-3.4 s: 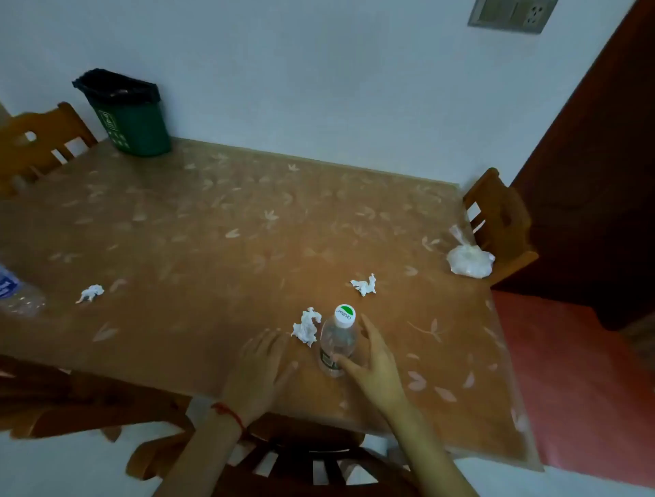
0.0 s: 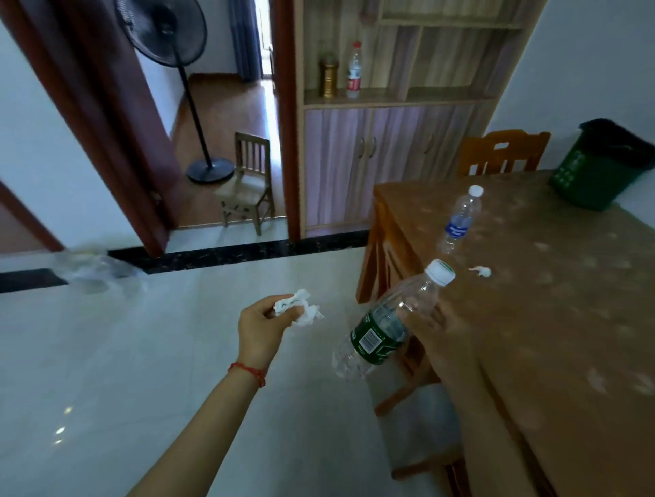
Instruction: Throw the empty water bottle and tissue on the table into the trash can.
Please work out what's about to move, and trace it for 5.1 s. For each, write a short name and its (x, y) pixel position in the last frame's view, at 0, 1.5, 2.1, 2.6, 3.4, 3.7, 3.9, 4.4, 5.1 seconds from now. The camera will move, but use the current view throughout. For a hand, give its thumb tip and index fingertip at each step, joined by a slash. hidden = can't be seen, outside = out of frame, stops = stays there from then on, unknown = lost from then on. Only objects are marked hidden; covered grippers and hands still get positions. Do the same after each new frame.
clear water bottle with green label: (389, 324) (265, 154) (289, 126) (312, 120) (343, 123) (366, 120) (390, 119) (434, 112) (488, 103)
larger crumpled white tissue: (299, 307) (223, 148) (258, 114) (290, 109) (341, 114) (364, 113) (387, 110) (430, 106) (484, 103)
left hand: (302, 307)/(298, 299) (227, 157)/(225, 151) (263, 120)/(261, 119) (293, 116)/(291, 113) (342, 119)/(342, 116) (365, 118)/(365, 113) (388, 114)/(390, 110) (431, 111)/(432, 107) (485, 106)/(485, 104)
right hand: (395, 309)/(404, 292) (268, 147)/(273, 138) (292, 123)/(296, 117) (316, 118)/(320, 115) (350, 122)/(357, 128) (373, 121)/(379, 122) (397, 119)/(404, 121) (440, 112)/(448, 115) (494, 104)/(500, 108)

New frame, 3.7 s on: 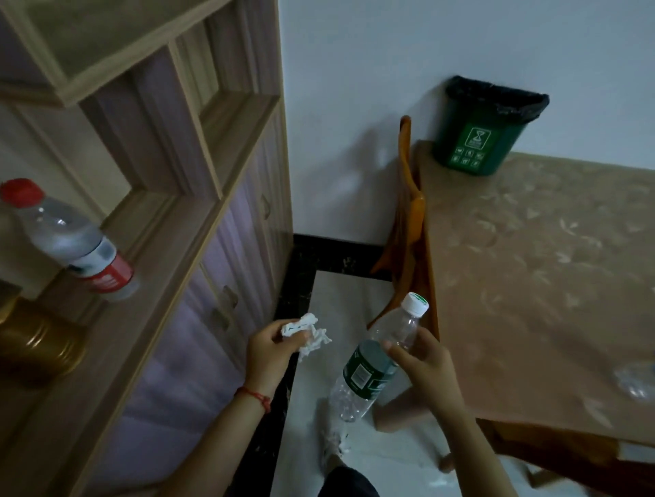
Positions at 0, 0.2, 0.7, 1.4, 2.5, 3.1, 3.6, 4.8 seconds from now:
clear water bottle with green label: (376, 361) (381, 290) (375, 194) (367, 114) (424, 62) (458, 54) (504, 33) (479, 65)
larger crumpled white tissue: (307, 333) (321, 274) (330, 192) (340, 123) (418, 78) (434, 86) (434, 88) (452, 74)
left hand: (308, 332)/(307, 328) (321, 273)/(321, 266) (332, 192)/(331, 186) (341, 123)/(340, 121) (420, 81)/(421, 72) (435, 89)/(435, 84) (436, 90)/(436, 83) (455, 74)/(455, 70)
right hand: (384, 344)/(390, 329) (387, 283)/(391, 271) (381, 194)/(385, 188) (373, 119)/(378, 119) (442, 76)/(443, 80) (482, 66)/(485, 63) (531, 25)/(533, 38) (450, 103)/(466, 111)

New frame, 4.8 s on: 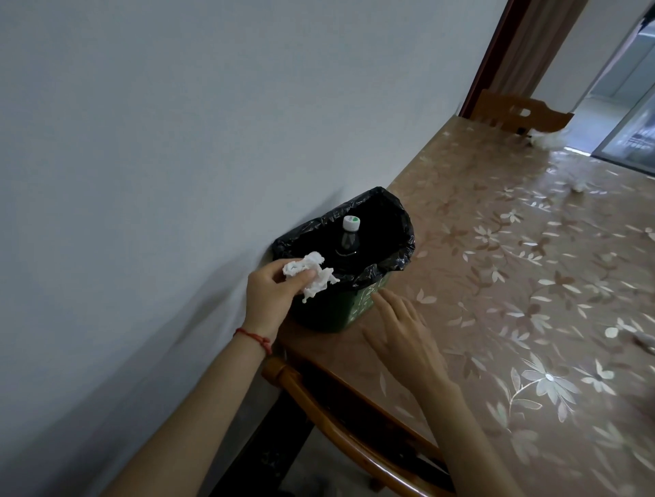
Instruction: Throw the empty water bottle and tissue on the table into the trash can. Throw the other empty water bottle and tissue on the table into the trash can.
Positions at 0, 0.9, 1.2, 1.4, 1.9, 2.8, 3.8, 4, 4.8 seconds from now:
left hand: (315, 269)/(313, 267) (327, 242)/(319, 229) (328, 311)/(318, 290) (333, 344)/(323, 318) (371, 369)/(364, 338) outside outside outside unknown
right hand: (363, 323)/(373, 299) (367, 338)/(377, 314) (378, 349)/(387, 327) (386, 361)/(398, 335) (429, 405)/(453, 382) outside unknown

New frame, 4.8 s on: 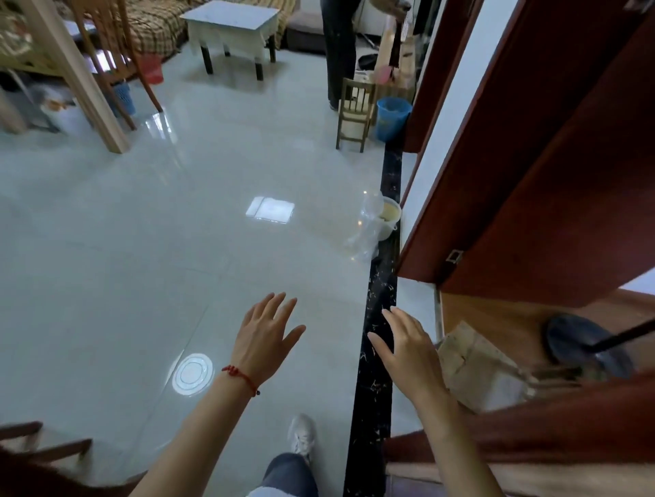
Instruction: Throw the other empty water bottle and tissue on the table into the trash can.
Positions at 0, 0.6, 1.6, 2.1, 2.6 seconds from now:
left hand: (304, 315)/(289, 312) (278, 203)/(267, 216) (155, 213)/(142, 236) (59, 209)/(42, 226) (8, 209)/outside
right hand: (371, 332)/(383, 308) (335, 207)/(343, 194) (201, 186)/(193, 174) (106, 174)/(99, 165) (19, 157)/(6, 152)

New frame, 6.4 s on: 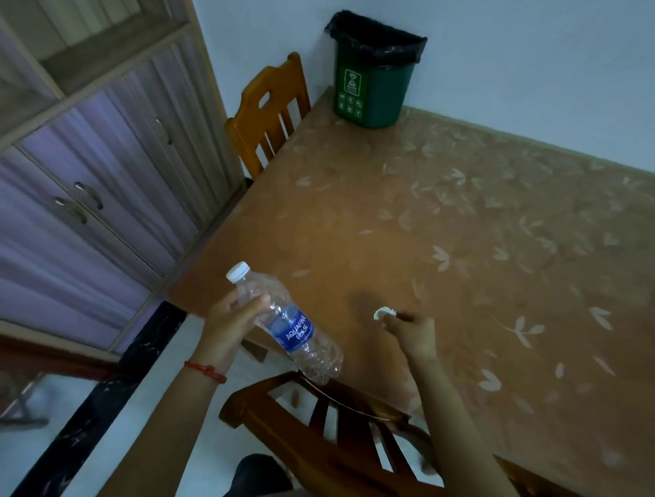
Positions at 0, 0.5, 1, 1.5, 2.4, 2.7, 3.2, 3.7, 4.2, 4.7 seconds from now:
clear water bottle with blue label: (289, 325) (185, 368) outside outside outside outside (67, 154) (135, 86) (184, 37) (219, 27)
small crumpled white tissue: (385, 314) (292, 317) (39, 389) outside outside (27, 178) (70, 121) (158, 53) (203, 12) outside
left hand: (269, 297)/(268, 281) (160, 336)/(154, 326) outside outside outside outside (73, 123)/(85, 128) (137, 63)/(141, 62) (187, 12)/(194, 21) (223, 4)/(226, 8)
right hand: (377, 316)/(378, 319) (294, 314)/(297, 305) (81, 369)/(72, 365) outside (39, 213)/(35, 209) (77, 196)/(77, 195) (120, 150)/(111, 145) (187, 81)/(184, 80) (225, 41)/(225, 40) (250, 26)/(247, 21)

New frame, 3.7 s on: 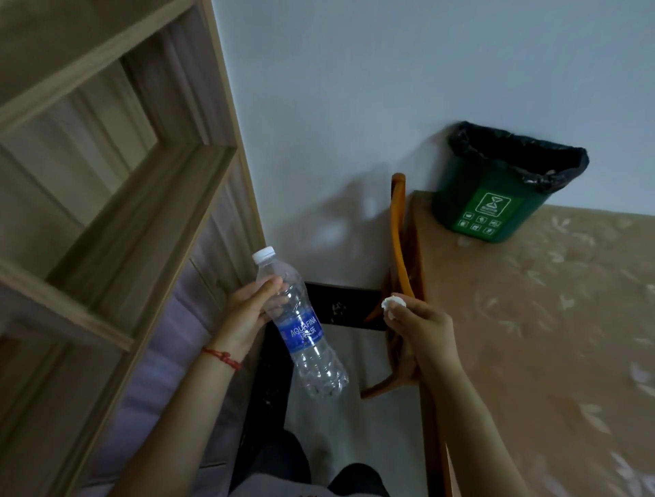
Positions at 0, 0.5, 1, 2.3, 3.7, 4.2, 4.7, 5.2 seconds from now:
clear water bottle with blue label: (300, 327) (309, 214) (323, 178) (435, 154) (497, 114) (481, 135) stops
small crumpled white tissue: (393, 304) (376, 204) (376, 165) (511, 131) hidden hidden hidden hidden
left hand: (279, 279)/(286, 277) (301, 169)/(303, 174) (315, 137)/(320, 140) (449, 103)/(452, 121) (494, 80)/(485, 91) (481, 112)/(469, 109) (453, 161)/(459, 161) (445, 211)/(462, 208)
right hand: (387, 302)/(382, 302) (369, 203)/(368, 200) (371, 164)/(369, 160) (509, 126)/(512, 126) (455, 221)/(475, 215) (450, 220)/(470, 214) (446, 221)/(465, 219) (452, 252)/(473, 264)

